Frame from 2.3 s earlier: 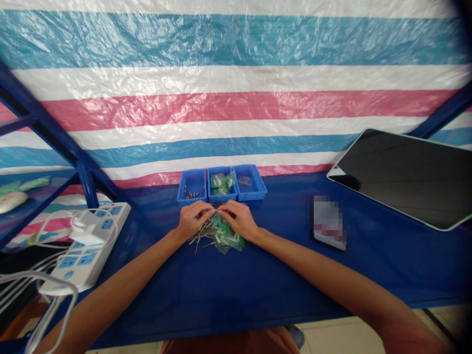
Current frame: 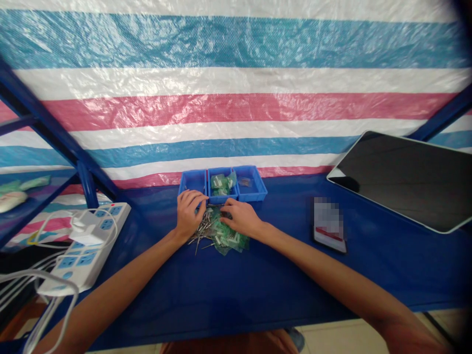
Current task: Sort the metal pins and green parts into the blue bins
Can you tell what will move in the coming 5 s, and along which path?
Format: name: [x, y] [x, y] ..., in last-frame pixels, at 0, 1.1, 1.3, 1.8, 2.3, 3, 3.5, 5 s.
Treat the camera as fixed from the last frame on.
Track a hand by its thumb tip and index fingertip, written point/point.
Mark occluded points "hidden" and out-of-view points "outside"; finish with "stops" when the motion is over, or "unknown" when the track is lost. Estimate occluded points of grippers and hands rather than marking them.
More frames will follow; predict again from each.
left hand: [205, 202]/[209, 200] [215, 214]/[215, 211] [214, 213]/[214, 211] stops
right hand: [221, 220]/[221, 215] [227, 206]/[222, 209] [226, 207]/[222, 211] [225, 207]/[222, 213] [223, 211]/[221, 208] stops

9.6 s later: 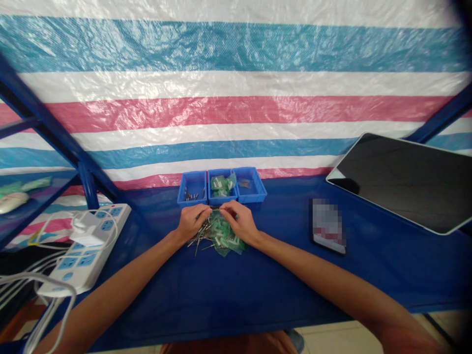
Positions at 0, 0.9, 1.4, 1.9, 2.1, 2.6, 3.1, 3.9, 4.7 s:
thin metal pin: [215, 209] [216, 211] [211, 205] [198, 194] [196, 191] hidden hidden hidden hidden
small green plastic bag of parts: hidden hidden hidden hidden hidden hidden hidden [224, 218] [218, 203]
left hand: [210, 212]/[211, 215] [212, 214]/[213, 212] [209, 210]/[213, 207] [198, 200]/[199, 194] [196, 194]/[197, 189] [199, 195]/[200, 189] [204, 203]/[209, 200] [209, 208]/[213, 206] [211, 208]/[211, 201]
right hand: [223, 212]/[220, 212] [222, 213]/[219, 216] [225, 210]/[222, 215] [226, 209]/[223, 213] [226, 209]/[222, 213] [226, 209]/[222, 213] [220, 220]/[226, 212] [232, 251]/[225, 222] [226, 204]/[224, 203]

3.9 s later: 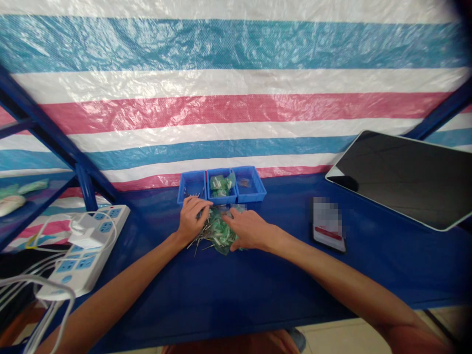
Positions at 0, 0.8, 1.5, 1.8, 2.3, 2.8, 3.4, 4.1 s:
small green plastic bag of parts: [224, 218] [218, 203] [217, 209] [217, 210] [218, 211] [216, 207] [218, 209] [218, 212]
right hand: [233, 251]/[225, 222] [226, 204]/[224, 203] [224, 211]/[221, 211] [224, 212]/[221, 209] [226, 209]/[223, 211] [230, 210]/[221, 204] [226, 209]/[225, 208] [222, 213]/[221, 214]

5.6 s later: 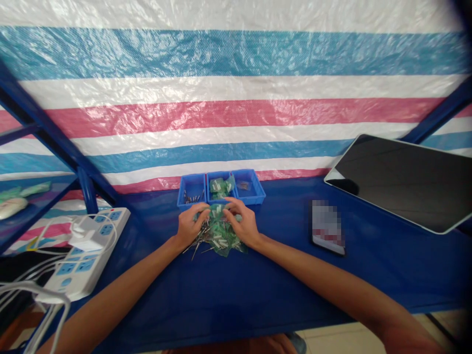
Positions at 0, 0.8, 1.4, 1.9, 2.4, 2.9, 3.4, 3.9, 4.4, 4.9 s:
small green plastic bag of parts: [217, 210] [222, 194] [217, 188] stops
thin metal pin: hidden hidden hidden [216, 219] [218, 210] stops
left hand: [208, 212]/[209, 210] [198, 205]/[197, 196] [201, 207]/[203, 201] [203, 207]/[206, 204] [213, 214]/[213, 215] [213, 214]/[212, 210] [213, 215]/[212, 211] [213, 215]/[212, 214] stops
right hand: [227, 212]/[224, 202] [225, 200]/[222, 194] [225, 221]/[223, 220] [218, 220]/[218, 221] [224, 212]/[223, 216] [225, 210]/[223, 213] [225, 211]/[224, 215] [225, 213]/[223, 215] [223, 214]/[221, 215] [223, 217]/[221, 221]

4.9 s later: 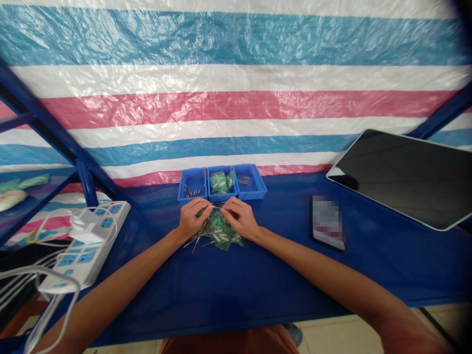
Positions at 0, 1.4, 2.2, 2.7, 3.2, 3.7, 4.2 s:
left hand: [211, 209]/[212, 210] [208, 207]/[213, 202] [210, 209]/[212, 208] [212, 209]/[213, 207] [212, 210]/[212, 208] [208, 209]/[210, 207] [210, 208]/[214, 199]

